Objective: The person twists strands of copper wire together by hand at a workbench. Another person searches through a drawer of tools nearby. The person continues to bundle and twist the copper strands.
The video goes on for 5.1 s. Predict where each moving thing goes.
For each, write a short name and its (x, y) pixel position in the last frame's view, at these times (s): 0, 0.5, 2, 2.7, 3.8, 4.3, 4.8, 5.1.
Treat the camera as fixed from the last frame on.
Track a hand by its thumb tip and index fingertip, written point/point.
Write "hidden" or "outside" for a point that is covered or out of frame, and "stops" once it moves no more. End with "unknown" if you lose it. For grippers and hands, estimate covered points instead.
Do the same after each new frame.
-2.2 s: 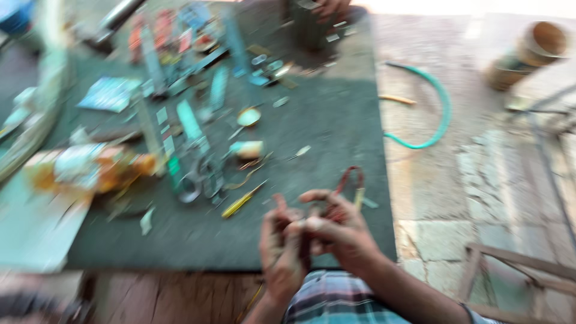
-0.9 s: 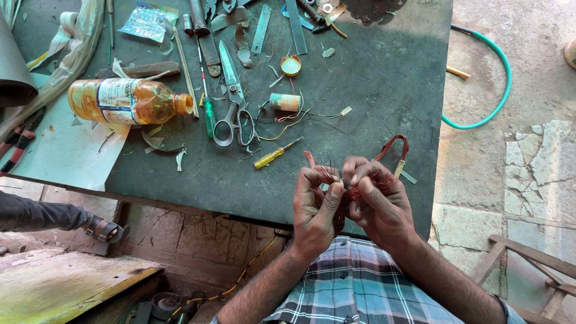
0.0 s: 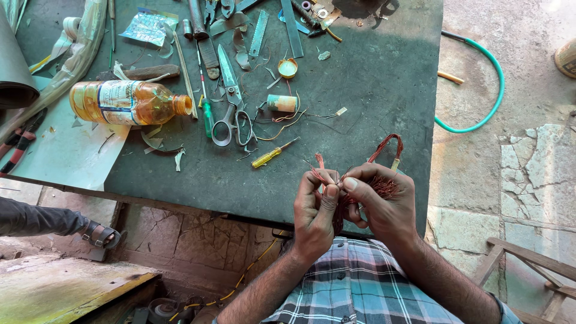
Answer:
left hand: (333, 188)/(336, 186) (328, 184)/(335, 185) (336, 191)/(333, 178) (335, 191)/(331, 186) (340, 194)/(337, 185) (337, 191)/(334, 183) (342, 197)/(337, 187) (342, 196)/(340, 186)
right hand: (352, 181)/(346, 182) (349, 186)/(343, 186) (363, 176)/(352, 174) (358, 186)/(351, 180) (355, 184)/(344, 180) (364, 182)/(355, 182) (351, 186)/(345, 183) (353, 185)/(344, 173)

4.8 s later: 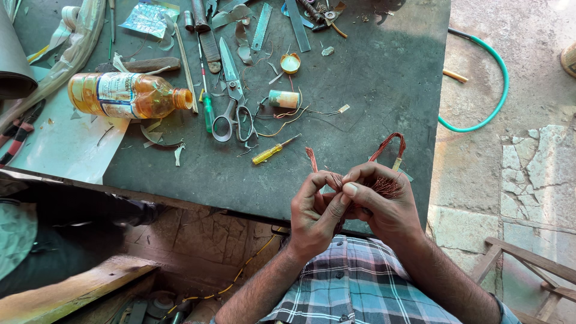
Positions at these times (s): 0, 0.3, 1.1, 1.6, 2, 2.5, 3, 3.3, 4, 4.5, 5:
left hand: (344, 196)/(340, 186) (344, 195)/(343, 185) (337, 194)/(334, 185) (337, 195)/(332, 188) (334, 193)/(332, 185) (337, 197)/(330, 191) (334, 195)/(332, 192) (335, 196)/(332, 195) (333, 193)/(330, 191) stops
right hand: (354, 186)/(348, 182) (356, 184)/(347, 172) (362, 174)/(354, 172) (347, 185)/(341, 181) (358, 183)/(350, 181) (341, 195)/(337, 177) (356, 182)/(349, 183) (348, 185)/(340, 185) (349, 189)/(350, 168) (350, 191)/(351, 166) (352, 188)/(363, 176)

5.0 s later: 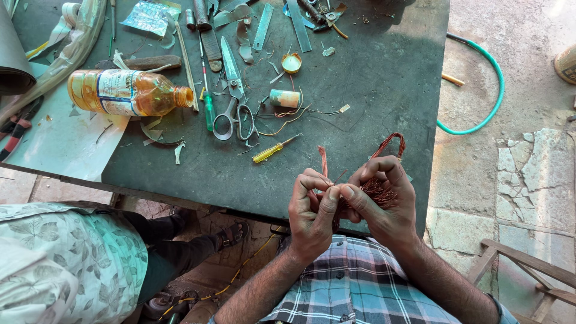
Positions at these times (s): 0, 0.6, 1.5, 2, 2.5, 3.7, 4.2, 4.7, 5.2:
bare copper wire bundle: (345, 203) (346, 203) (344, 204) (352, 213) (365, 234) (481, 226) (469, 215) (458, 195) (449, 169)
left hand: (334, 190)/(329, 188) (338, 195)/(333, 192) (330, 193)/(332, 191) (341, 203)/(340, 201) (356, 224)/(354, 216) (468, 222)/(469, 219) (465, 218)/(460, 218) (468, 207)/(455, 205) (453, 180)/(447, 179)
right hand: (352, 186)/(363, 174) (350, 188)/(343, 185) (353, 191)/(347, 192) (357, 203)/(350, 200) (366, 220)/(362, 219) (488, 218)/(467, 194) (475, 205)/(463, 209) (453, 195)/(444, 191) (442, 167)/(437, 170)

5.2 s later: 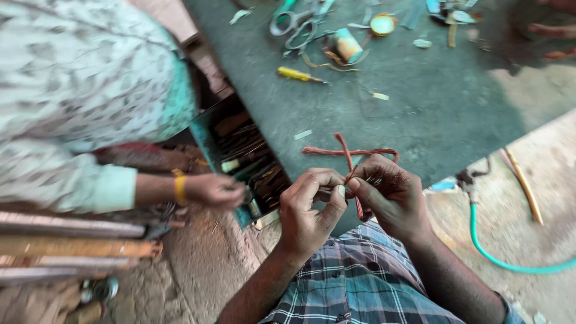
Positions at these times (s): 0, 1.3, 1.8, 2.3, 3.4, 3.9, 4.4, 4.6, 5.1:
bare copper wire bundle: (355, 184) (345, 209) (373, 210) (364, 213) (362, 212) (351, 212) (375, 210) (377, 215) (402, 217)
left hand: (342, 189)/(340, 185) (333, 204)/(327, 203) (365, 220)/(353, 204) (351, 208)/(350, 206) (322, 211)/(328, 188) (338, 199)/(330, 189) (330, 201)/(322, 181) (337, 210)/(333, 183) (390, 219)/(396, 218)
right hand: (355, 182)/(351, 182) (362, 192)/(354, 192) (354, 210)/(346, 191) (382, 188)/(371, 189) (401, 171)/(381, 181) (362, 173)/(349, 174) (371, 175)/(372, 175) (382, 183)/(386, 190) (404, 203)/(400, 202)

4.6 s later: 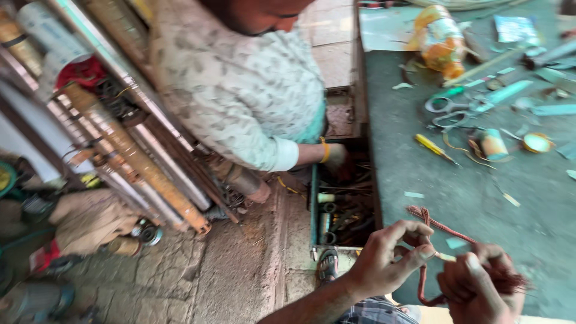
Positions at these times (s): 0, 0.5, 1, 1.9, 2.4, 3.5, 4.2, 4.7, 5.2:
bare copper wire bundle: (455, 290) (470, 305) (476, 297) (452, 271) (446, 262) (427, 247) (429, 249) (428, 263) (415, 255)
left hand: (432, 255)/(429, 236) (472, 296)/(469, 308) (469, 283)/(485, 299) (454, 279)/(446, 269) (450, 266)/(452, 263) (441, 256)/(438, 246) (440, 252)/(443, 245) (445, 276)/(445, 270) (432, 251)/(434, 250)
right hand: (474, 263)/(474, 272) (486, 296)/(482, 293) (501, 315)/(504, 271) (474, 278)/(472, 259) (465, 278)/(466, 270) (472, 265)/(464, 254) (452, 270)/(453, 273) (458, 275)/(460, 275) (464, 276)/(463, 272)

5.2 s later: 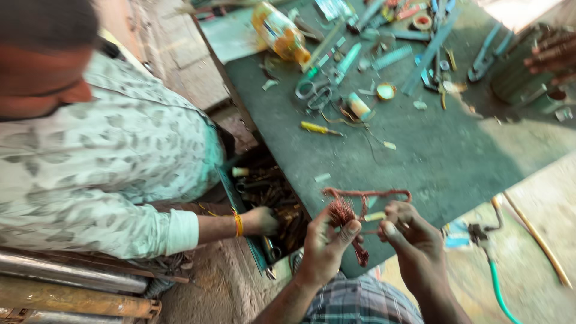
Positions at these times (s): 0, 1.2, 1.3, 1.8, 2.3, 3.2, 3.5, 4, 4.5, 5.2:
bare copper wire bundle: (351, 227) (313, 173) (322, 169) (347, 201) stops
copper wire bundle with cream sleeve: (407, 193) (430, 224) (454, 238) (428, 266) (397, 236) (404, 257) (387, 252) (371, 240) (370, 233) (372, 240)
left hand: (353, 225)/(356, 220) (323, 181)/(324, 167) (340, 177)/(342, 166) (400, 214)/(414, 201) (391, 232)/(397, 219) (421, 282)/(434, 263) (421, 267)/(432, 252) (406, 252)/(406, 239) (406, 245)/(402, 238) (402, 254)/(404, 246)
right hand: (388, 228)/(386, 225) (444, 210)/(433, 212) (483, 222)/(470, 223) (463, 237)/(445, 233) (421, 221)/(416, 217) (408, 197)/(396, 193) (399, 201)/(395, 184) (423, 214)/(418, 191) (426, 253)/(428, 231) (425, 235)/(412, 237)

